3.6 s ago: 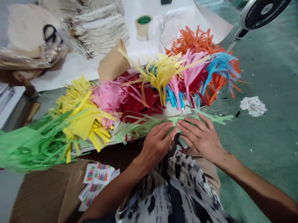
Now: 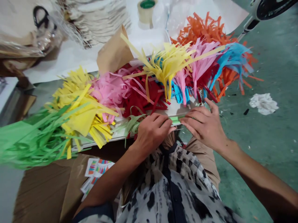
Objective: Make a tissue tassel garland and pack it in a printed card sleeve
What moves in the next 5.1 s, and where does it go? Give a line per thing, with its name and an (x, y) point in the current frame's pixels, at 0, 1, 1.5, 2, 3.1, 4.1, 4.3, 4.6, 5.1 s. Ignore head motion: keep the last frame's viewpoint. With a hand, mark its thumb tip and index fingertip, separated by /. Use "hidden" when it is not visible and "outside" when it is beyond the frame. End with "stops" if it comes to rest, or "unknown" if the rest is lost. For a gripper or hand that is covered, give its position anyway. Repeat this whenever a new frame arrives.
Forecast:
light green fringed tissue tassel: (176, 120) (174, 120) (178, 119) (176, 124) (174, 127) (172, 125) (173, 125) (172, 125) (176, 124)
left hand: (172, 125)/(170, 123) (162, 119)/(160, 121) (170, 124)/(176, 122) (170, 133)/(175, 126) (165, 129)/(165, 131) (160, 132)/(169, 128) (155, 132)/(164, 127) (159, 127)/(159, 126) (167, 137)/(171, 126)
right hand: (183, 123)/(181, 121) (185, 117)/(189, 117) (195, 122)/(185, 120) (186, 131)/(178, 126) (183, 129)/(181, 127) (187, 128)/(177, 124) (191, 132)/(183, 123) (191, 134)/(182, 124) (189, 133)/(181, 125)

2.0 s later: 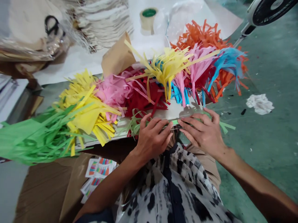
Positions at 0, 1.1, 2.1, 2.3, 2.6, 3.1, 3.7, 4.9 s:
light green fringed tissue tassel: (176, 123) (173, 125) (171, 123) (172, 124) (172, 124) (176, 123) (175, 131) (187, 152)
left hand: (170, 131)/(175, 125) (165, 128)/(165, 130) (160, 130)/(169, 127) (156, 130)/(164, 126) (159, 126)/(159, 125) (166, 134)/(170, 124) (166, 137)/(174, 132) (199, 137)/(191, 136)
right hand: (184, 129)/(177, 124) (182, 127)/(180, 125) (186, 127)/(177, 123) (190, 131)/(182, 121) (190, 132)/(181, 122) (188, 132)/(180, 124) (183, 132)/(175, 128) (194, 128)/(194, 130)

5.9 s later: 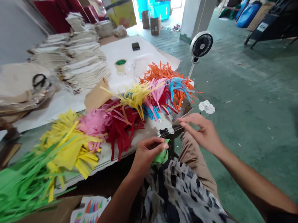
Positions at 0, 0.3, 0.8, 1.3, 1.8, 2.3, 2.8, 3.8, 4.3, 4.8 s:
light green fringed tissue tassel: (162, 155) (150, 160) (120, 172) (112, 162) (110, 165) (118, 165) (122, 170) (131, 172) (133, 166) (136, 162)
left hand: (167, 143)/(165, 143) (156, 145)/(155, 148) (125, 152)/(129, 154) (112, 141)/(118, 144) (112, 149)/(116, 150) (125, 154)/(127, 155) (132, 157)/(133, 159) (141, 162)/(142, 163) (142, 158)/(140, 157) (145, 155)/(141, 155)
right hand: (181, 124)/(177, 122) (178, 112)/(175, 111) (118, 80)/(121, 81) (130, 91)/(129, 89) (103, 89)/(108, 85) (128, 148)/(130, 149) (135, 155)/(134, 156) (144, 161)/(143, 160) (145, 156)/(146, 154) (148, 155)/(149, 152)

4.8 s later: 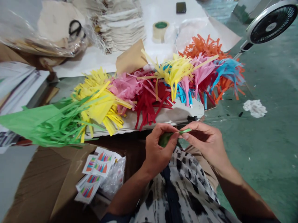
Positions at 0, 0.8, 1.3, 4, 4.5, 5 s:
light green fringed tissue tassel: (168, 138) (176, 140) (181, 144) (174, 67) stops
light green fringed tissue sheet: (35, 123) (35, 123) (35, 123) outside hidden (137, 189)
left hand: (179, 134)/(176, 133) (186, 136)/(184, 146) (184, 130)/(186, 139) outside unknown
right hand: (181, 135)/(182, 133) (194, 130)/(194, 133) (184, 129)/(185, 138) (153, 118)/(145, 118) (153, 123)/(146, 121) (159, 172)/(144, 116)

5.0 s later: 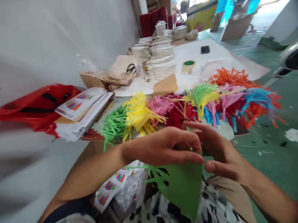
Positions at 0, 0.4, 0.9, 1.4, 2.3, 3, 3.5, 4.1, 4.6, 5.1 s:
light green fringed tissue sheet: (181, 181) (216, 149) (220, 137) (221, 134) (216, 124) (215, 122) (223, 128) (218, 128) stops
left hand: (211, 167)/(197, 165) (203, 139)/(197, 134) (210, 150)/(220, 139) (206, 147)/(216, 139) (204, 132)/(202, 135) (201, 129)/(198, 132) (207, 130)/(210, 132) (187, 124)/(190, 129) (186, 136)/(191, 139) (188, 138)/(193, 142)
right hand: (202, 166)/(185, 127) (225, 147)/(231, 151) (233, 131)/(231, 124) (229, 149)/(218, 139) (223, 133)/(225, 137) (220, 129)/(226, 135) (241, 129)/(244, 126) (219, 152)/(210, 138) (219, 149)/(210, 138) (221, 147)/(213, 138)

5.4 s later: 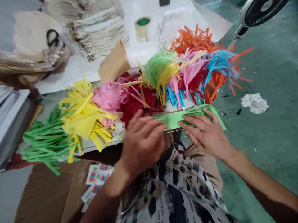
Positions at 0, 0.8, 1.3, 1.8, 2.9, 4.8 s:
light green fringed tissue sheet: (173, 119) (176, 122) (173, 121) (172, 121) (163, 144) (124, 161)
left hand: (160, 133)/(167, 128) (170, 131)/(174, 128) (162, 122)/(159, 125) (170, 139)/(168, 135) (171, 154)/(166, 151) outside
right hand: (188, 132)/(179, 125) (187, 130)/(181, 126) (185, 118)/(189, 118) (191, 126)/(188, 124) outside unknown

